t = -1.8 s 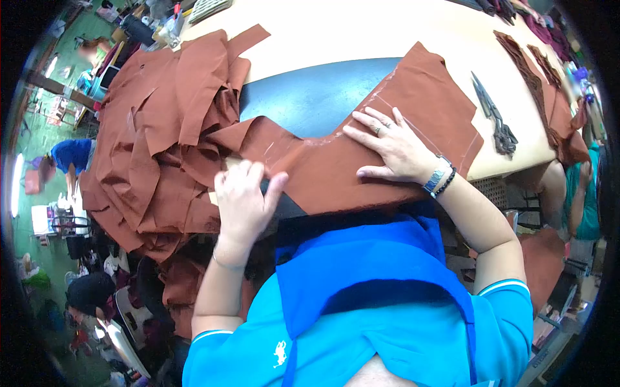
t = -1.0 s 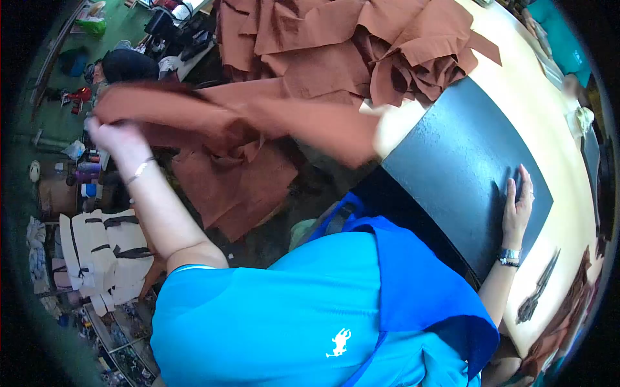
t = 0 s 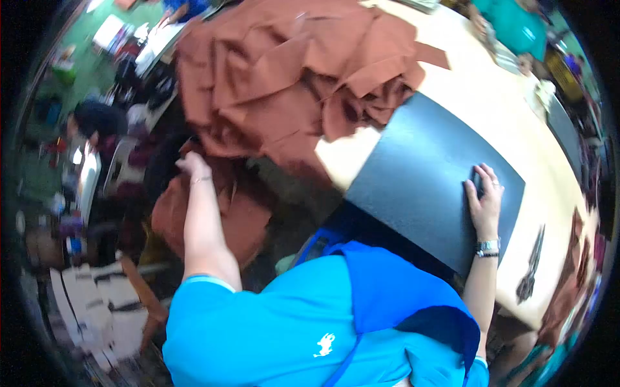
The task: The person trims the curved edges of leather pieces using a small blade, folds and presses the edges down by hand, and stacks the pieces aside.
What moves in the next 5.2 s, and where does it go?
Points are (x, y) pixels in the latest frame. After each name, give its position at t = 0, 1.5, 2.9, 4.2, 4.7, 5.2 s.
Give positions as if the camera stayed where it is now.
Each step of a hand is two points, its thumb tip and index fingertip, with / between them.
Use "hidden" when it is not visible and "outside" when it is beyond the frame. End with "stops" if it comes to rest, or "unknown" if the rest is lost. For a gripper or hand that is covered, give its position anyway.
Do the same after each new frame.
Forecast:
brown leather piece: hidden (472, 154) (442, 154) (460, 163) (465, 158) (435, 144)
left hand: (186, 152)/(181, 150) (380, 102)/(379, 92) (359, 24)/(352, 20) (400, 168)/(420, 153) outside (421, 242)/(442, 209)
right hand: (469, 183)/(477, 168) (483, 185)/(505, 168) (486, 217)/(498, 205) (454, 217)/(463, 193) (456, 232)/(479, 212) (445, 162)/(454, 133)

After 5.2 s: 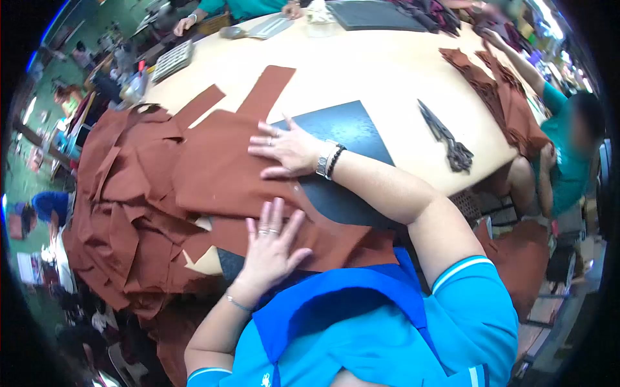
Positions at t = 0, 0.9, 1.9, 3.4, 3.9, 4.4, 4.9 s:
brown leather piece: (242, 179) (229, 160) (229, 158) (236, 166) (274, 170) (295, 155) (292, 156)
small black thread snips: (431, 125) (423, 120) (269, 178) (275, 127) (389, 121) (408, 187) (373, 184)
left hand: (307, 252)/(296, 212) (204, 197)/(197, 200) (239, 193)/(238, 186) (237, 221)/(226, 200) (186, 257)/(164, 248) (345, 186)/(342, 184) (341, 182)/(340, 179)
right hand: (266, 178)/(255, 147) (425, 127)/(428, 118) (267, 165)/(263, 184) (283, 130)/(276, 117) (395, 123)/(387, 110) (402, 162)/(390, 171) (372, 171)/(360, 183)

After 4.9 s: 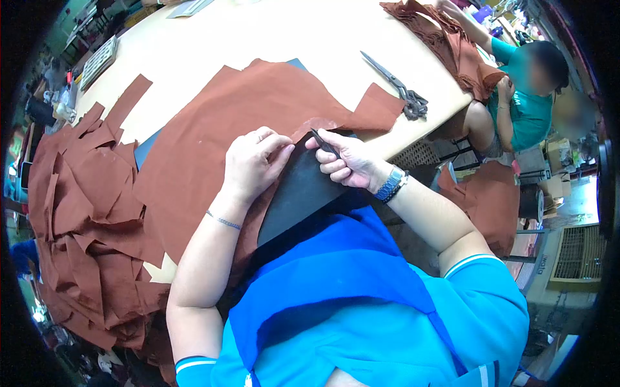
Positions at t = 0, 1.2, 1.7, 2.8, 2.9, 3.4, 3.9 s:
brown leather piece: (228, 131) (224, 122) (202, 156) (249, 186) (249, 187) (254, 183) (246, 183)
small black thread snips: (325, 144) (357, 132) (373, 72) stops
left hand: (288, 148)/(287, 145) (274, 155)/(272, 135) (194, 107)/(155, 91) (288, 146)/(280, 131) (277, 139)/(275, 130) (256, 139)/(270, 137) (235, 135)/(244, 133)
right hand: (321, 130)/(310, 146) (348, 103)/(334, 119) (279, 184)/(280, 135) (298, 125)/(290, 120) (299, 123)/(295, 120) (307, 136)/(296, 130) (291, 148)/(278, 135)

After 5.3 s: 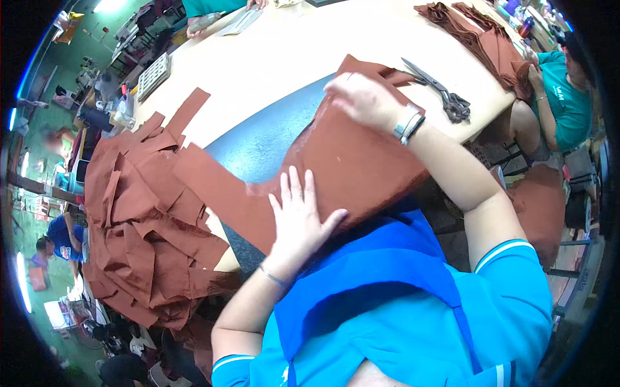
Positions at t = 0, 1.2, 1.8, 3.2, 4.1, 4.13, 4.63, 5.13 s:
brown leather piece: (339, 164) (339, 185) (330, 196) (323, 196) (311, 200) (302, 201) (167, 328) (239, 348)
left hand: (342, 213)/(307, 173) (300, 173)/(301, 165) (289, 195)/(290, 187) (245, 212)/(253, 207) (267, 249)/(259, 241) (254, 252)/(246, 244) outside (200, 334)/(189, 332)
right hand: (336, 102)/(330, 89) (318, 184)/(309, 152) (317, 183)/(308, 147) (304, 231)/(272, 199) (302, 215)/(282, 169) (300, 210)/(279, 166) (303, 146)/(291, 121) (306, 151)/(293, 130)

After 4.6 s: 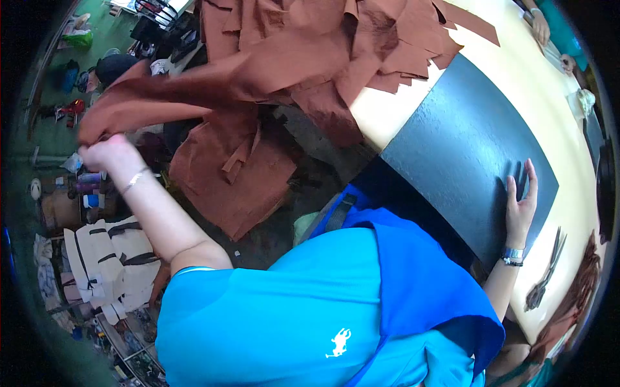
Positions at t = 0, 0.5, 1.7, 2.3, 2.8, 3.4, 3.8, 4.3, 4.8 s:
brown leather piece: (223, 85) (238, 166) (256, 158) stops
brown leather piece: hidden hidden outside (525, 171) (490, 171) (529, 144) (536, 152) stops
small black thread snips: (550, 263) (550, 263) (550, 263) (550, 263) (550, 263) (550, 268) (549, 270) (525, 224) (515, 192)
left hand: (83, 135)/(86, 120) (230, 119)/(224, 107) outside (513, 57)/(521, 77) (420, 162)/(424, 145) (481, 137)/(475, 119) (487, 139)/(489, 136) (489, 151)/(490, 131) (486, 152)/(488, 133)
right hand: (513, 177)/(529, 159) (508, 180)/(522, 163) (510, 181)/(520, 171) (528, 186)/(574, 196) (528, 187)/(535, 188) (548, 251)/(554, 249) (552, 258)/(555, 261) (532, 201)/(516, 195) (515, 172)/(498, 173)

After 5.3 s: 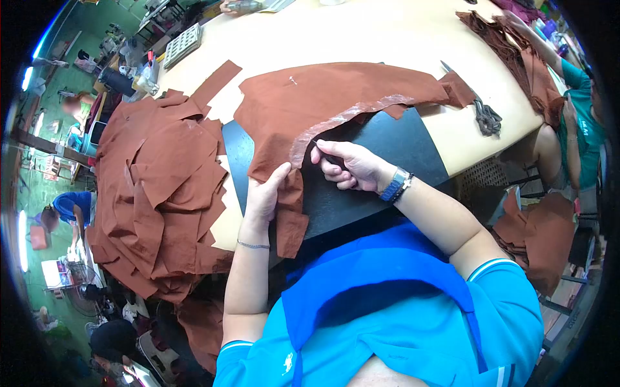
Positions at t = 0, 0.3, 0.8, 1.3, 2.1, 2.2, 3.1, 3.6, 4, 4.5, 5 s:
brown leather piece: (318, 97) (318, 97) (319, 97) (325, 95) (302, 133) (302, 132) (283, 116) stops
small black thread snips: (329, 157) (328, 157) (327, 158) (332, 161) (444, 138) (443, 135) (438, 115) (356, 141) stops
left hand: (286, 165)/(282, 149) (287, 166)/(284, 151) (288, 166)/(284, 151) (289, 165)/(284, 148) (286, 184)/(275, 155) (320, 177)/(315, 144) (318, 132)/(318, 122) stops
right hand: (320, 140)/(315, 162) (317, 139)/(313, 161) (317, 140)/(314, 163) (316, 143)/(314, 163) (427, 148)/(432, 133) (432, 131)/(432, 123) (420, 84)/(416, 97) (353, 115)/(340, 133) (352, 116)/(344, 133) (349, 115)/(341, 132) (355, 114)/(345, 130)

